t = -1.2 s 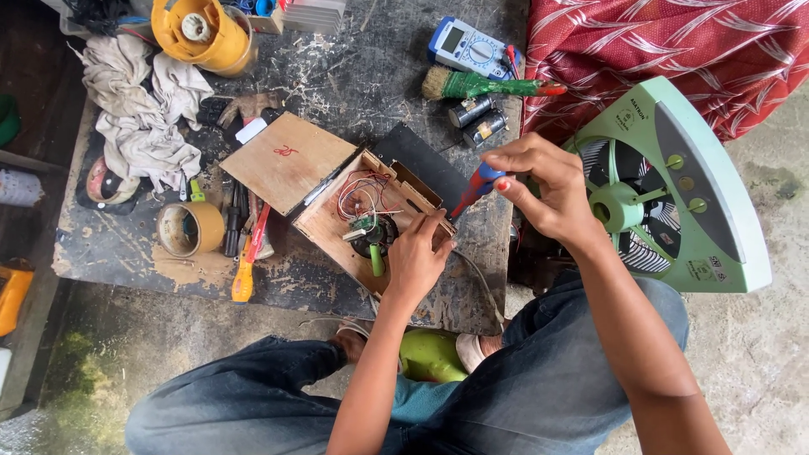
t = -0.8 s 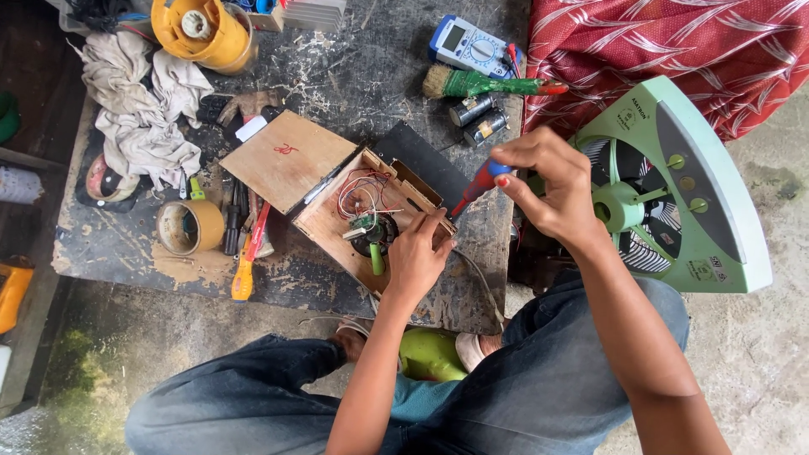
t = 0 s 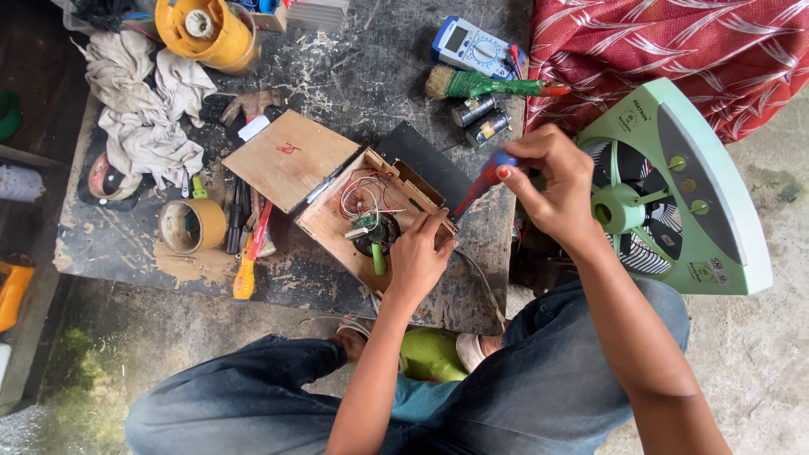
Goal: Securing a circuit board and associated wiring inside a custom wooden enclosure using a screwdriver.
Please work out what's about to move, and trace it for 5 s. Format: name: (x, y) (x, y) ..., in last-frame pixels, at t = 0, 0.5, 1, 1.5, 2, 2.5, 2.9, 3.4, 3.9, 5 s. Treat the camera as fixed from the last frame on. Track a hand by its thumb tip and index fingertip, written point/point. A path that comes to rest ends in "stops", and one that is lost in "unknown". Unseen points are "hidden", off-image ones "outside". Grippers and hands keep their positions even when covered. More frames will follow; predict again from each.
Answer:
right hand: (503, 166)/(510, 145) (493, 170)/(506, 149) (485, 174)/(489, 146) (492, 183)/(483, 158) (490, 182)/(477, 160) (498, 165)/(502, 154) (496, 175)/(505, 148) (494, 182)/(476, 163) (488, 183)/(489, 167) (494, 167)/(490, 143)

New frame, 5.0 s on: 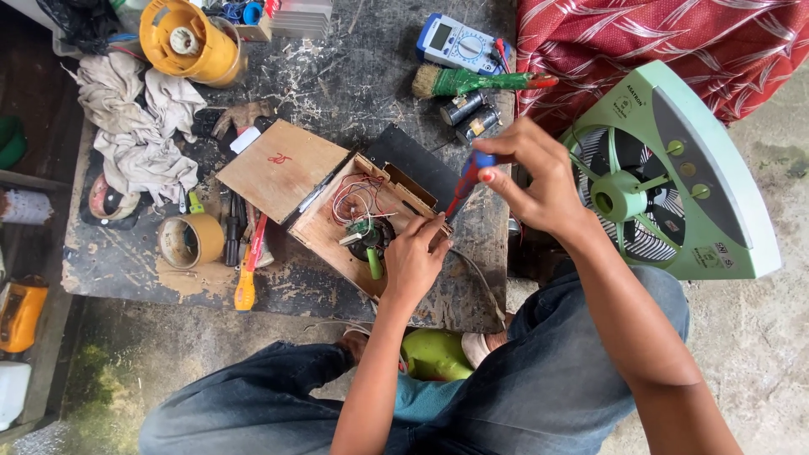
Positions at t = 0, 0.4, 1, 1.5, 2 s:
right hand: (478, 168)/(474, 143) (470, 183)/(466, 159) (470, 188)/(485, 156) (472, 173)/(496, 153) (468, 176)/(482, 166)

